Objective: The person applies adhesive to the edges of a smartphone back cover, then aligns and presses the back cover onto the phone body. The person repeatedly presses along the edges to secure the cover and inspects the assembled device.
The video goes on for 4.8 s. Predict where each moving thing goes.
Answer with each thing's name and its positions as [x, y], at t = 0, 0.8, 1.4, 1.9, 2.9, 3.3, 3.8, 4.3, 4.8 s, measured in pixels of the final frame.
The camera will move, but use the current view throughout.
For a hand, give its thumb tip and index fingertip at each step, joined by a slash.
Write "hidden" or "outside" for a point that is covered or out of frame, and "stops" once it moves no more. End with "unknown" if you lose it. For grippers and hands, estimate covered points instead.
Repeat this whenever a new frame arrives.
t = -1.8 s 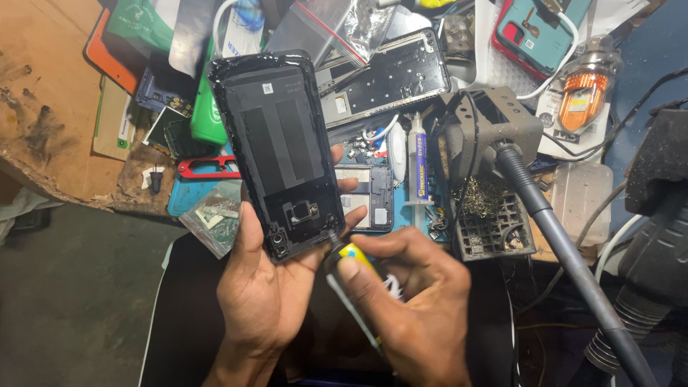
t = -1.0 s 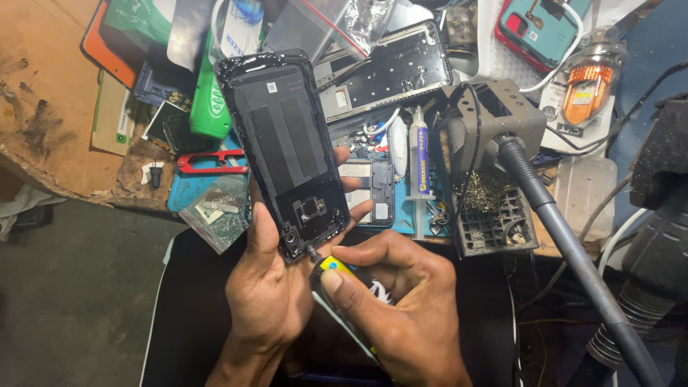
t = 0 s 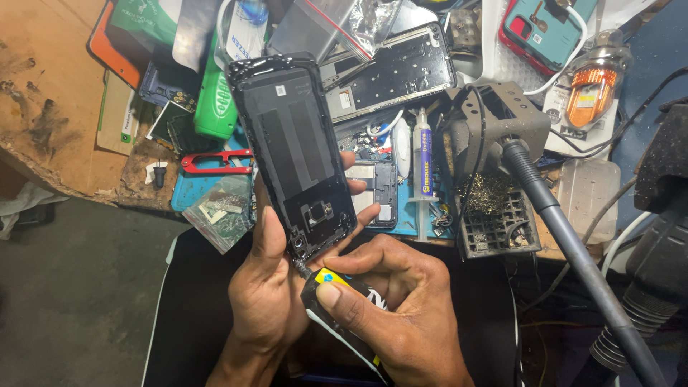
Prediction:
smartphone back cover: [291, 155] [286, 154] [293, 154] [291, 156] [290, 157] [286, 157] [284, 155] [338, 171] [355, 191]
black and yellow G-21 glue tube: [353, 310] [369, 298] [373, 298] [366, 301] [378, 292] [377, 292] [391, 281] [396, 277] [410, 272]
left hand: [258, 205]/[305, 148] [252, 206]/[294, 143] [259, 206]/[303, 147] [254, 205]/[301, 145] [252, 204]/[298, 145] [247, 202]/[292, 144] [243, 196]/[298, 147] [290, 213]/[338, 167] [294, 217]/[352, 188]
right hand: [326, 291]/[326, 271] [343, 272]/[343, 255] [348, 276]/[349, 255] [340, 280]/[343, 262] [356, 270]/[360, 249] [355, 269]/[358, 250] [374, 252]/[380, 238] [381, 245]/[387, 233] [400, 238]/[407, 226]

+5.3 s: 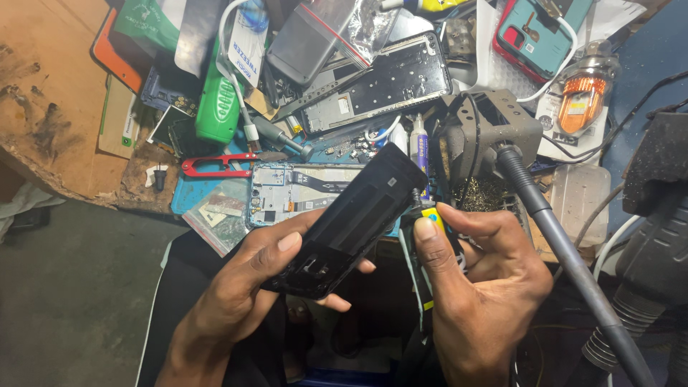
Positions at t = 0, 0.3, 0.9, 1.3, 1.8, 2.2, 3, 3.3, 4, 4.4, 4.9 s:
smartphone back cover: [346, 224] [350, 239] [364, 233] [363, 226] [259, 161] [249, 163] [337, 167] [352, 171] [353, 147] stops
black and yellow G-21 glue tube: [430, 263] [434, 262] [403, 279] [379, 292] [390, 267] [377, 252] [389, 256] [388, 256] [382, 257] [369, 261] [373, 265]
left hand: [297, 230]/[354, 213] [307, 241]/[360, 226] [315, 245]/[368, 225] [302, 241]/[352, 228] [204, 196]/[265, 160] [198, 194]/[245, 152] [284, 169]/[312, 155] [304, 160]/[297, 129] [247, 173]/[222, 148] [168, 188]/[126, 167] [176, 164]/[156, 151]
right hand: [427, 227]/[441, 217] [433, 227]/[450, 216] [393, 248]/[403, 235] [354, 267]/[358, 252] [396, 235]/[405, 207] [382, 237]/[402, 205] [398, 242]/[421, 212] [398, 240]/[421, 209] [390, 242]/[414, 210] [374, 244]/[398, 212] [380, 246]/[398, 212]

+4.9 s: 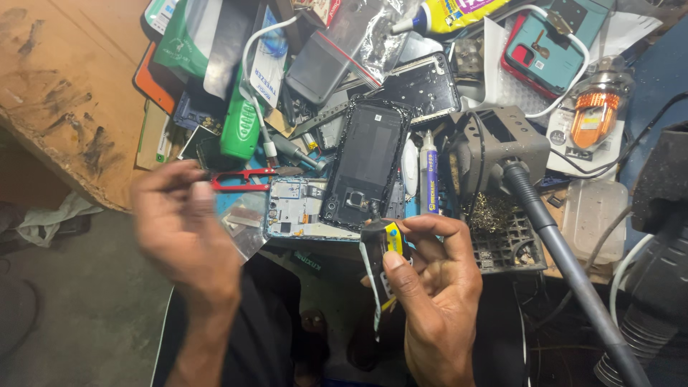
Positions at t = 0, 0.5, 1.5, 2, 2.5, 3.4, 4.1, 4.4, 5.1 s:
black and yellow G-21 glue tube: [383, 274] [387, 281] [385, 282] [382, 280] [383, 282] [371, 284] [368, 289] [366, 291] [369, 298]
left hand: [204, 178]/[186, 167] [335, 198]/[350, 197] [338, 218]/[360, 221] [359, 219]/[354, 203] [352, 216]/[359, 205] [366, 229]/[353, 237] [358, 230]/[354, 239] [360, 231]/[352, 237] [356, 247]/[359, 249]
right hand: [390, 256]/[408, 224] [398, 258]/[396, 236] [395, 259]/[395, 242] [392, 258]/[393, 237] [392, 257]/[394, 239] [378, 258]/[389, 244] stops

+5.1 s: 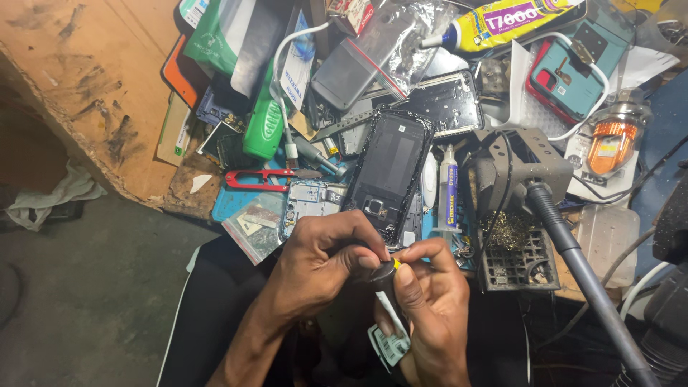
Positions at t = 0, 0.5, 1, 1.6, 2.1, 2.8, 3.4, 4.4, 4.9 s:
smartphone back cover: [389, 175] [389, 175] [389, 175] [389, 175] [389, 175] [389, 175] [389, 175] [391, 174] [374, 155]
black and yellow G-21 glue tube: [386, 306] [390, 285] [203, 166] [211, 122] [221, 118] [214, 147] stops
left hand: [380, 255]/[377, 257] [401, 263]/[372, 197] [185, 141]/[177, 119] [207, 106]/[187, 80] [211, 106]/[204, 97] [306, 145]/[302, 140] [349, 167]/[339, 149] [351, 181]/[362, 163] [329, 184]/[331, 155]
right hand: [403, 269]/[404, 258] [413, 272]/[422, 247] [348, 287]/[344, 255] [350, 287]/[343, 260] [349, 282]/[344, 259] [381, 271]/[365, 269] [410, 258]/[425, 232] [420, 258]/[437, 228] [443, 261]/[445, 226]

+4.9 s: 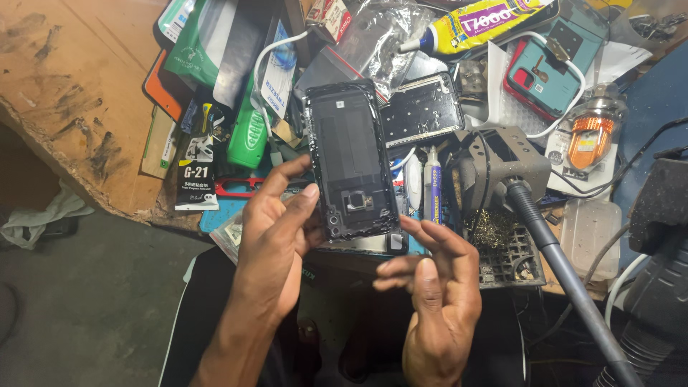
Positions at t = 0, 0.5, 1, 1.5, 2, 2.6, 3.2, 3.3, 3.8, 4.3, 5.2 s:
smartphone back cover: [351, 160] [358, 186] [362, 200] [338, 248] [371, 231] [433, 235] [424, 252] [389, 265] [353, 280] [411, 267] [433, 258]
open phone body with blue frame: [355, 245] [355, 245] [355, 245] [355, 245] [355, 245] [355, 245] [355, 245] [355, 245] [305, 225] [340, 232] [326, 217]
left hand: [312, 189]/[314, 160] [336, 235]/[335, 199] [319, 241]/[346, 228] [198, 204]/[277, 172] [269, 222]/[294, 192] [336, 288]/[348, 256] [310, 258]/[275, 185] [308, 263]/[281, 182] [300, 261]/[285, 187] [327, 273]/[295, 176] [310, 250]/[265, 152]
right hand: [427, 260]/[430, 225] [439, 256]/[402, 225] [438, 252]/[405, 223] [442, 251]/[398, 228] [486, 257]/[408, 228] [479, 280]/[408, 212] [489, 285]/[375, 248] [455, 290]/[339, 267] [424, 297]/[323, 264] [484, 292]/[365, 278] [505, 286]/[390, 259]

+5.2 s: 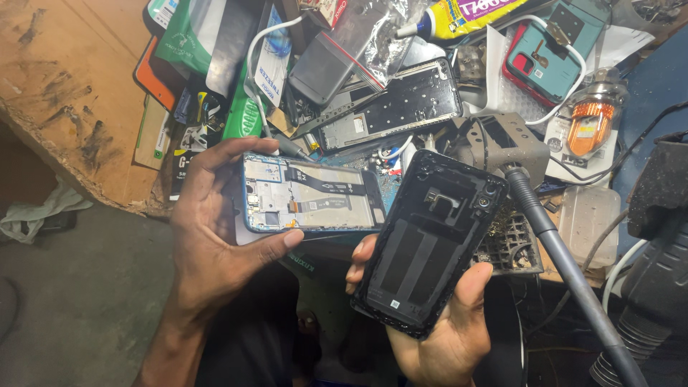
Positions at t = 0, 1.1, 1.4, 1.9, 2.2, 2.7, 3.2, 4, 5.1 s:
smartphone back cover: [428, 243] [405, 237] [405, 237] [407, 237] [417, 239] [400, 238] [390, 245] [382, 249] [342, 228]
open phone body with blue frame: [313, 197] [320, 201] [326, 196] [332, 180] [311, 167] [287, 165] [289, 169] [279, 159] [306, 241]
left hand: [303, 237]/[256, 137] [297, 232]/[235, 132] [229, 182]/[250, 143] [196, 162]/[282, 123] [168, 110]/[256, 98] [175, 82]/[254, 81] [143, 124]/[260, 78] [188, 133]/[262, 78] [264, 205]/[323, 152]
right hand: [501, 270]/[385, 245] [461, 251]/[376, 212] [461, 247]/[377, 212] [466, 244]/[386, 205] [476, 255]/[393, 216] [457, 248]/[367, 237] [443, 250]/[360, 245] [440, 256]/[356, 245] [321, 264]/[366, 205]

